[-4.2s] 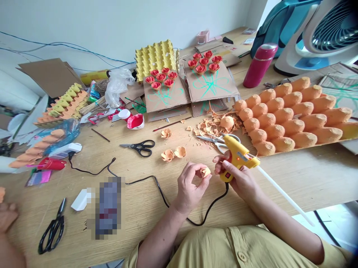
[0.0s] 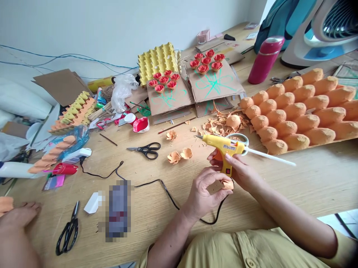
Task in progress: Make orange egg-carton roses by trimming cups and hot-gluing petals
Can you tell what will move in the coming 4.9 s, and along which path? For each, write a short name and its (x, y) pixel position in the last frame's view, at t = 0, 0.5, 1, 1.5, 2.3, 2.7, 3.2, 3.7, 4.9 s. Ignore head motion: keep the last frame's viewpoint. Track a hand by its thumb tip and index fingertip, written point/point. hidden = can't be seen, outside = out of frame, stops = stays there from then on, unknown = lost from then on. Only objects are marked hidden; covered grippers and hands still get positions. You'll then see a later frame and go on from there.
yellow hot glue gun: (227, 147) (229, 157) (228, 157) (228, 157) (231, 156) (228, 158) (234, 164) (229, 168) (227, 172)
small orange egg-carton rose: (228, 184) (213, 173) (212, 174) (211, 174) (217, 171) (217, 175) (194, 162) stops
left hand: (234, 190)/(230, 183) (215, 176)/(213, 170) (216, 175)/(213, 172) (214, 175)/(214, 170) (216, 178)/(217, 166) (218, 178)/(217, 173) (196, 165)/(196, 158) stops
right hand: (224, 155)/(215, 156) (218, 168)/(218, 168) (217, 171)/(217, 167) (217, 171)/(216, 168) (221, 164)/(220, 167) (220, 166)/(220, 171) (224, 171)/(224, 178) (220, 176)/(217, 177) (216, 179)/(221, 184)

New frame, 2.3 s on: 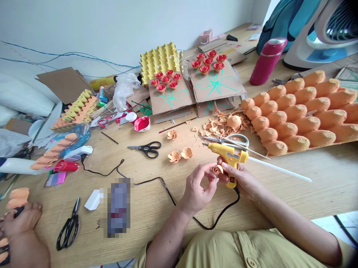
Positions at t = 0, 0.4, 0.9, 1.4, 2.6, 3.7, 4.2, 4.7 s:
yellow hot glue gun: (230, 156) (228, 158) (233, 165) (228, 168) (227, 172) (228, 175) (227, 175) (228, 167)
small orange egg-carton rose: (217, 170) (217, 174) (194, 161) (193, 160) (193, 161) (193, 161) (194, 161) (196, 163)
left hand: (216, 178)/(217, 166) (217, 178)/(217, 172) (196, 164)/(196, 158) (194, 164)/(194, 155) (194, 165)/(195, 157) (196, 164)/(194, 157) stops
right hand: (221, 164)/(219, 167) (220, 166)/(219, 171) (223, 171)/(224, 178) (220, 176)/(216, 177) (215, 179)/(220, 184) (217, 180)/(225, 186) (217, 180)/(226, 185) unknown

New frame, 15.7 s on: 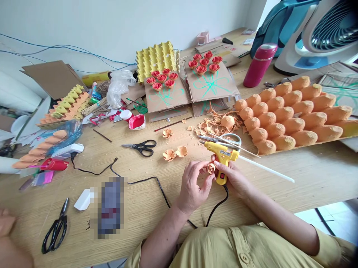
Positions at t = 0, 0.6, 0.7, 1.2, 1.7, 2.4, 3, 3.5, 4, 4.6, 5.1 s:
yellow hot glue gun: (223, 154) (225, 155) (226, 154) (226, 155) (227, 155) (224, 154) (231, 162) (226, 170) stops
small orange egg-carton rose: (211, 168) (210, 170) (210, 170) (208, 170) (208, 172) (211, 170) (193, 162) stops
left hand: (211, 175)/(211, 164) (210, 174)/(210, 163) (210, 174)/(210, 164) (209, 173)/(208, 169) (209, 174)/(210, 170) (209, 176)/(213, 164) (195, 165)/(195, 157) stops
right hand: (214, 162)/(213, 162) (215, 164)/(214, 161) (215, 166)/(214, 161) (214, 169)/(214, 160) (213, 170)/(214, 160) (216, 165)/(213, 161) (224, 168)/(220, 175) (222, 179)/(221, 188) (220, 180)/(221, 187) (218, 181)/(222, 187) (218, 182)/(220, 187)

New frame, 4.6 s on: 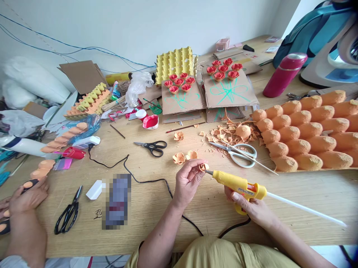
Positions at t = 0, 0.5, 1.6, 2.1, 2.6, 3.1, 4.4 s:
yellow hot glue gun: (239, 185) (239, 186) (239, 189) (240, 190) (239, 190) (238, 191) (250, 169)
small orange egg-carton rose: (203, 167) (203, 168) (203, 167) (203, 167) (203, 167) (202, 166) (211, 173)
left hand: (206, 172)/(206, 164) (206, 172)/(206, 164) (204, 172)/(205, 163) (204, 172)/(205, 163) (204, 172)/(205, 163) (202, 171)/(204, 162) (214, 174)/(209, 171)
right hand: (230, 194)/(233, 200) (230, 195)/(230, 199) (226, 195)/(226, 200) (228, 195)/(228, 200) (227, 195)/(228, 203) (226, 195)/(233, 203) (234, 176)/(235, 172)

